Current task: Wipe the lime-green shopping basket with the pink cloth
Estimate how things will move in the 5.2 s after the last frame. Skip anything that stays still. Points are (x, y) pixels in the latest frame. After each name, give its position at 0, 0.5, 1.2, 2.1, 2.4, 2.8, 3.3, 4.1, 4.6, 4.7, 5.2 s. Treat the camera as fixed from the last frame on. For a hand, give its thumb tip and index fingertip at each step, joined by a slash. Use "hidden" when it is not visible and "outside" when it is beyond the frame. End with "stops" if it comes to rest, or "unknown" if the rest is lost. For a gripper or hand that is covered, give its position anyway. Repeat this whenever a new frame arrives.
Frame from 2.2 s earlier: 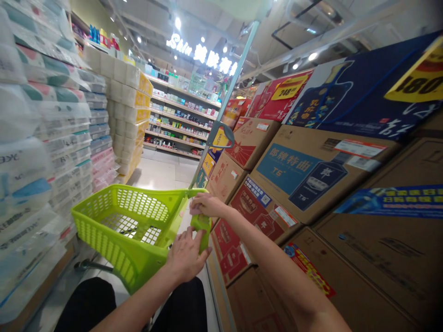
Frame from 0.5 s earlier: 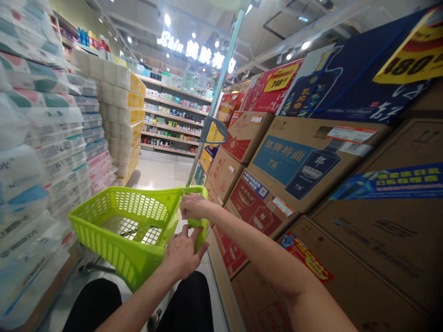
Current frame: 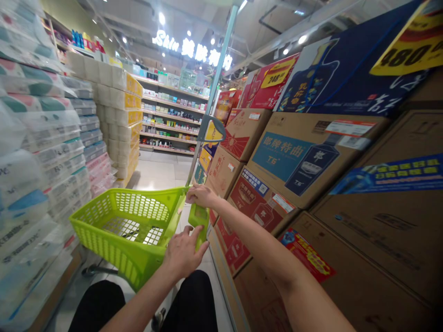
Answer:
pink cloth: hidden (195, 197) (192, 209) (184, 212) (187, 213) (196, 204) (191, 206) (195, 199) (196, 196) (190, 203) (190, 205)
left hand: (207, 242)/(204, 229) (207, 242)/(203, 227) (204, 242)/(194, 227) (199, 246)/(191, 233) (198, 247)/(190, 234) (201, 246)/(192, 238) (199, 244)/(194, 239) (179, 219)/(176, 212) (181, 216)/(178, 208) (180, 216)/(176, 207) (193, 235)/(188, 251)

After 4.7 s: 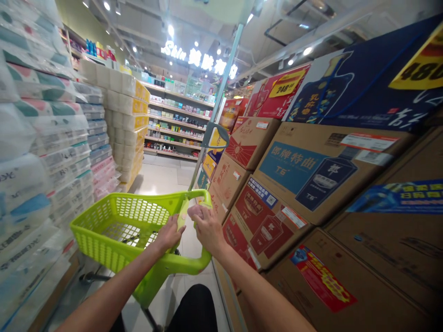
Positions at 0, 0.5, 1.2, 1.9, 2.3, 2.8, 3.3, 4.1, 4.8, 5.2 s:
pink cloth: (195, 211) (195, 213) (193, 216) (206, 206) (211, 204) (207, 233) (220, 217) (219, 228) (219, 224) (215, 223)
left hand: (184, 224)/(180, 214) (199, 246)/(193, 263) (197, 245)/(190, 259) (195, 244)/(188, 258) (195, 243)/(188, 259) (193, 243)/(187, 257) (194, 241)/(186, 256) (192, 242)/(185, 256) stops
right hand: (201, 218)/(194, 213) (202, 221)/(194, 219) (201, 225)/(192, 224) (213, 215)/(205, 216) (215, 209)/(210, 211) (217, 242)/(208, 242) (220, 227)/(218, 222) (218, 236)/(216, 231) stops

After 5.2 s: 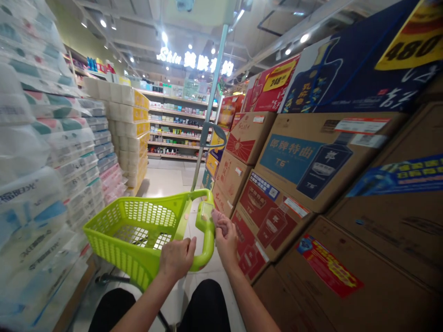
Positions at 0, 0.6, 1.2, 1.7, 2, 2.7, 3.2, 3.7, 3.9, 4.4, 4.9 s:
lime-green wheeled shopping basket: (143, 237) (144, 235) (144, 235) (146, 234) (145, 230) (145, 243) (147, 240) (149, 243) (149, 239) (151, 243) (152, 239)
pink cloth: (219, 219) (216, 216) (211, 216) (206, 231) (203, 232) (204, 226) (216, 220) (198, 224) (216, 218) (224, 236) (203, 254)
left hand: (194, 238)/(189, 252) (196, 238)/(190, 252) (195, 237)/(191, 250) (193, 236)/(190, 239) (183, 244)/(177, 232) (193, 250)/(188, 244) (194, 251)/(190, 241) (195, 255)/(191, 243) (197, 256)/(194, 241) (205, 240)/(207, 232) (193, 245)/(199, 237)
right hand: (221, 230)/(219, 225) (221, 230)/(216, 226) (221, 227)/(212, 227) (215, 244)/(206, 243) (212, 245)/(201, 243) (207, 236)/(200, 232) (213, 231)/(208, 229) (209, 226)/(202, 232) (212, 232)/(204, 231) (222, 248)/(215, 244) (203, 261)/(202, 250)

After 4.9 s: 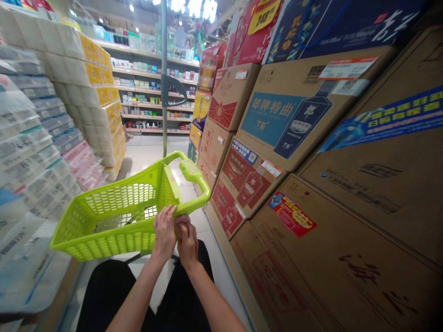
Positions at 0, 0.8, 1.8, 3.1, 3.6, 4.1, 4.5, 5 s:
lime-green wheeled shopping basket: (125, 217) (122, 213) (111, 214) (112, 193) (117, 187) (123, 180) (131, 176) (131, 176)
pink cloth: (183, 221) (178, 214) (173, 201) (165, 176) (163, 180) (162, 182) (163, 183) (163, 177)
left hand: (169, 216)/(177, 207) (166, 208)/(174, 200) (160, 198)/(167, 194) (156, 179)/(159, 179) (152, 180)/(150, 177) (152, 183)/(152, 174) stops
right hand: (183, 228)/(181, 219) (178, 218)/(175, 211) (174, 207)/(170, 202) (167, 183)/(164, 177) (167, 187)/(163, 180) (165, 189)/(160, 182) (165, 186)/(161, 182) (164, 183)/(162, 178)

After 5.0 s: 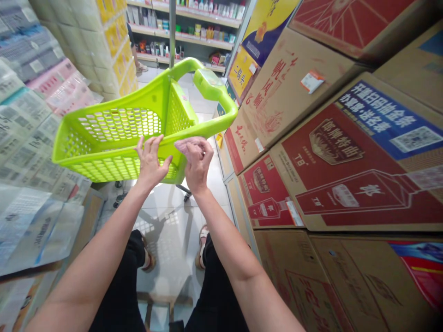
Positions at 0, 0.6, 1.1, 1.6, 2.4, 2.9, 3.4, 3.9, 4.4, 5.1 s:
lime-green wheeled shopping basket: (132, 138) (135, 143) (133, 142) (135, 142) (146, 146) (146, 146) (152, 141) (157, 144) (160, 144) (159, 140)
pink cloth: (187, 146) (184, 159) (200, 145) (201, 140) (190, 145) (195, 137) (194, 140) (213, 134) (217, 133) (192, 140)
left hand: (171, 157)/(164, 137) (169, 157)/(167, 136) (154, 148)/(152, 144) (158, 150)/(159, 148) (163, 152)/(165, 152) (165, 158)/(167, 156) (156, 161)/(154, 162) (154, 160)/(153, 163) (153, 162)/(150, 167) (152, 161)/(151, 166)
right hand: (187, 156)/(183, 148) (192, 163)/(186, 154) (200, 158)/(199, 145) (198, 153)/(194, 139) (198, 150)/(193, 142) (201, 149)/(194, 134) (205, 150)/(199, 136) (215, 150)/(211, 133) (214, 151)/(211, 133) (200, 152)/(193, 139)

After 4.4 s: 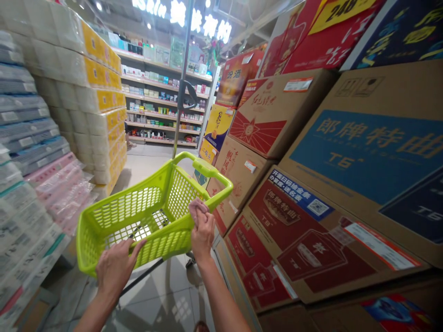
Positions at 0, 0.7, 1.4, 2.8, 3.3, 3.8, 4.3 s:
pink cloth: (197, 208) (175, 216) (187, 214) (158, 222) (162, 221) (174, 214) (198, 210)
right hand: (196, 224)/(191, 209) (184, 226)/(177, 215) (188, 227)/(185, 213) (165, 232)/(158, 221) (168, 231)/(161, 221) (176, 227)/(167, 216) (198, 220)/(198, 207)

